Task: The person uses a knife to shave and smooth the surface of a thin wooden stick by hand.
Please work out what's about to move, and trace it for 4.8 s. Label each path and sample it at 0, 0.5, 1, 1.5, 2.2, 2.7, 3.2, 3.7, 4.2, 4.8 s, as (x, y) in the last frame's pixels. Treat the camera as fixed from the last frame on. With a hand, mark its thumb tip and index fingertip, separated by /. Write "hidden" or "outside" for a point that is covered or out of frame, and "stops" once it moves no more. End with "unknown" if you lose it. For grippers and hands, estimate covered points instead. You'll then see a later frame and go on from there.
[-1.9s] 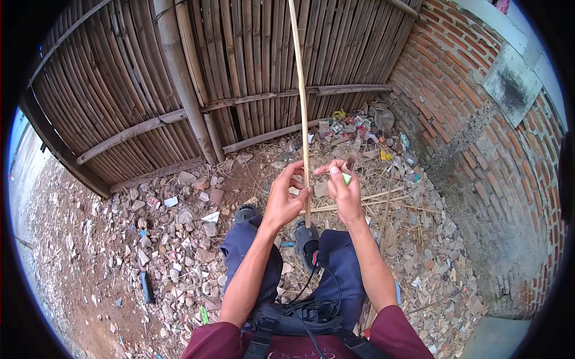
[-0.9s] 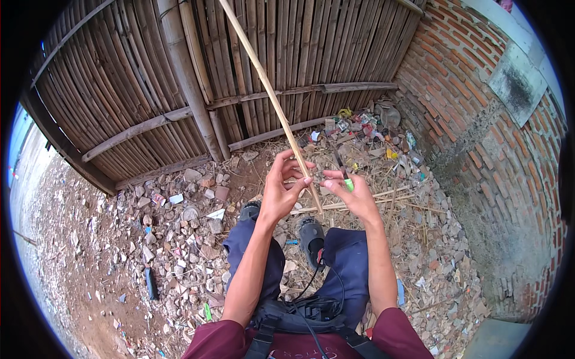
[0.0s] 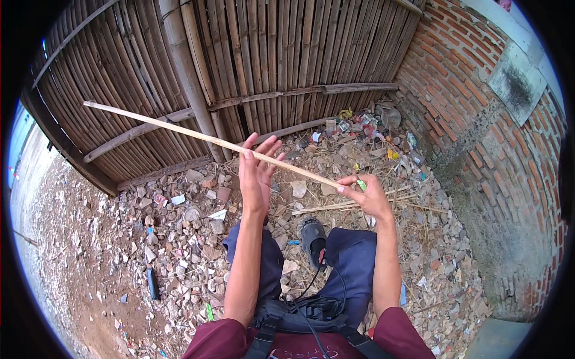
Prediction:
long thin bamboo stick: (212, 140) (231, 179) (275, 230) (299, 189) (327, 157) (338, 155) (337, 171) (332, 211) (325, 187) (329, 187)
knife with green handle: (358, 181) (380, 164) (392, 158) (393, 154) (323, 172) (333, 171) (350, 159) (394, 148) (371, 156) (381, 157)
left hand: (245, 150)/(257, 134) (251, 160)/(279, 164) (309, 236)/(296, 218) (285, 212)/(289, 220) (299, 217)/(301, 224) (304, 222)/(307, 228) (302, 235)/(305, 240) (292, 263)/(293, 270) (290, 243)/(296, 255) (291, 243)/(294, 250)
right hand: (341, 188)/(340, 183) (366, 171)/(365, 163) (377, 174)/(374, 168) (385, 152)/(373, 143) (330, 171)/(330, 165) (335, 163)/(339, 164) (355, 150)/(354, 157) (386, 153)/(381, 157) (361, 153)/(344, 146) (362, 157)/(358, 154)

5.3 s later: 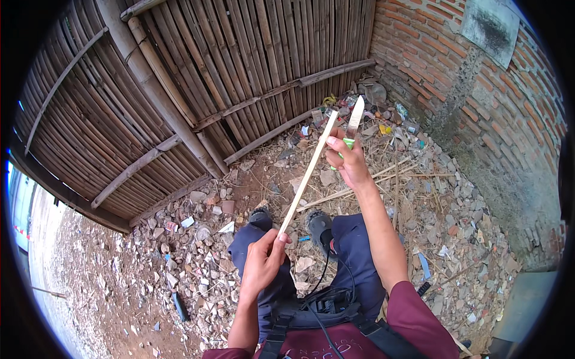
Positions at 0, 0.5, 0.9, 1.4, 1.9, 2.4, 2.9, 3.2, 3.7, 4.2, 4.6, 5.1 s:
long thin bamboo stick: (307, 177) (301, 170) (304, 171) (307, 174) (307, 176) (308, 203) (299, 185) (300, 186) (302, 191) (287, 192) (287, 178) (286, 149)
knife with green handle: (349, 137) (323, 152) (317, 159) (319, 158) (318, 157) (367, 124) (322, 152) (320, 155) (328, 137) (344, 140) (306, 166) (288, 188)
left hand: (285, 236)/(287, 244) (279, 231)/(278, 239) (283, 234)/(280, 240) (287, 241)/(284, 249) (288, 242)/(283, 252) (287, 264)/(286, 271) (284, 252)/(287, 247) (282, 252)/(284, 247) (285, 257)/(287, 253) (265, 253)/(275, 263) (271, 239)/(280, 250) (276, 214)/(277, 220)
right hand: (330, 139)/(326, 139) (320, 153)/(320, 155) (320, 157)/(317, 154) (322, 154)/(321, 154) (323, 150)/(322, 151) (362, 120)/(359, 123) (327, 148)/(323, 149) (323, 148)/(320, 152) (333, 135)/(329, 136) (336, 143)/(330, 150) (310, 161)/(307, 160) (290, 183)/(292, 181)

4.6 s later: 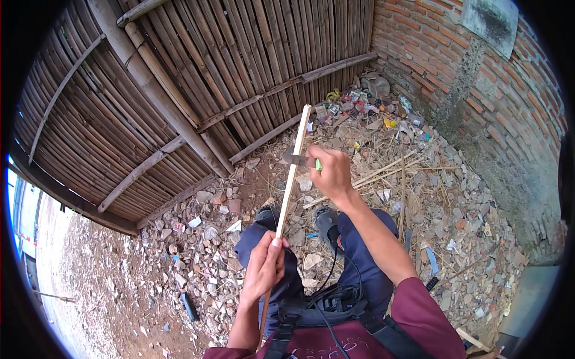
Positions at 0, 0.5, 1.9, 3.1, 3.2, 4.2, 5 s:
long thin bamboo stick: (291, 176) (288, 147) (308, 165) (303, 138) (304, 139) (313, 163) (315, 172)
knife with green handle: (310, 162) (292, 186) (333, 145) (304, 164) (306, 160) (321, 143) (357, 126)
left hand: (276, 238)/(286, 249) (280, 213)/(282, 218) (299, 229)/(296, 234) (293, 210)/(291, 199) (293, 212)/(291, 200) (296, 229)/(292, 216) (291, 227)/(294, 225)
right hand: (313, 157)/(311, 157) (294, 181)/(296, 178) (333, 141)/(329, 143) (308, 156)/(310, 157) (309, 154)/(311, 155) (323, 137)/(323, 141) (346, 134)/(331, 129)

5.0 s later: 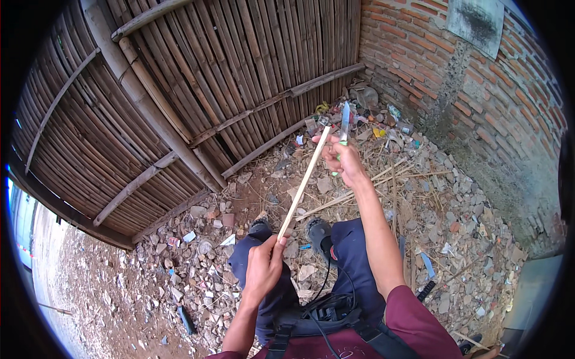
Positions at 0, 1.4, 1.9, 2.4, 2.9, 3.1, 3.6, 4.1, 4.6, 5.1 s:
long thin bamboo stick: (303, 185) (230, 166) (190, 180) (256, 104) (337, 108) (355, 108) (313, 88) (295, 96) (295, 100) (321, 112)
knife with green handle: (343, 138) (353, 146) (342, 148) (320, 154) (339, 145) (357, 135) (317, 156) (296, 154) (295, 151) (333, 130)
left hand: (282, 239)/(285, 237) (271, 161)/(270, 154) (234, 164)/(230, 156) (281, 183)/(283, 177) (302, 188)/(295, 176) (303, 190)/(305, 198) (295, 178)/(298, 192) (286, 179)/(289, 188) (283, 182)/(284, 190) (291, 202)/(287, 213)
right hand: (333, 147)/(318, 142) (333, 141)/(329, 144) (332, 142)/(331, 141) (301, 157)/(296, 150) (320, 141)/(315, 141) (336, 132)/(331, 131) (317, 156)/(314, 156) (306, 152)/(302, 149) (304, 148)/(302, 152) (334, 133)/(331, 128)

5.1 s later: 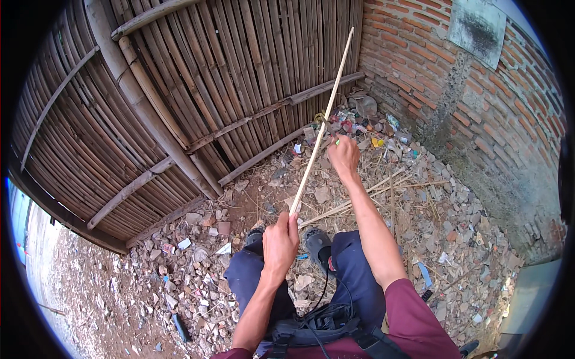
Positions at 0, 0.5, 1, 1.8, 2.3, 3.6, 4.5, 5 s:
long thin bamboo stick: (324, 124) (336, 111) (331, 113) (299, 105) (299, 104) (320, 128) (311, 106) (312, 106)
knife with green handle: (334, 141) (339, 141) (338, 146) (294, 177) (302, 160) (342, 143) (315, 159) (311, 159)
left hand: (292, 215)/(287, 226) (301, 209)/(296, 215) (305, 191)/(302, 201) (294, 190)/(293, 194) (293, 198)/(289, 206) (310, 197)/(298, 189) (303, 190)/(307, 196) (302, 199)/(300, 205)
right hand: (335, 144)/(332, 139) (325, 138)/(314, 140) (329, 149)/(317, 145) (297, 176)/(300, 175) (302, 158)/(302, 160) (320, 145)/(314, 144) (315, 160)/(309, 162) (313, 153)/(314, 156)

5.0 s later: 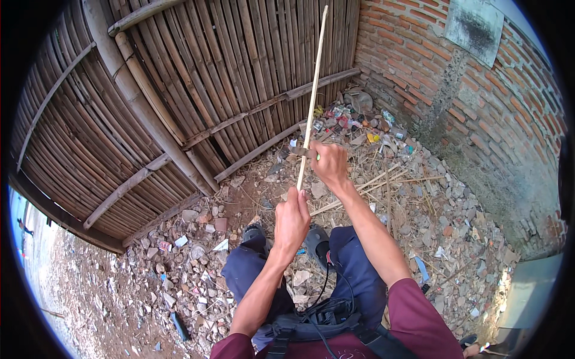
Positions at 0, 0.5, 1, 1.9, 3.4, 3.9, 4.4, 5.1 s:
long thin bamboo stick: (313, 101) (305, 132) (329, 115) (317, 100) (310, 105) (323, 164) (299, 171) (323, 135)
knife with green handle: (311, 153) (351, 142) (339, 141) (314, 159) (305, 156) (345, 129) (362, 140) (345, 135)
left hand: (302, 193)/(300, 199) (296, 217)/(296, 223) (309, 194)/(302, 194) (306, 183)/(307, 189) (294, 196)/(288, 201) (288, 258)/(280, 260) (269, 276)/(268, 283) (313, 184)/(316, 191)
right hand: (313, 147)/(313, 151) (338, 143)/(331, 141) (316, 143)/(310, 142) (316, 157)/(313, 157) (305, 145)/(305, 154) (343, 133)/(342, 131) (358, 138)/(350, 137) (324, 135)/(317, 131)

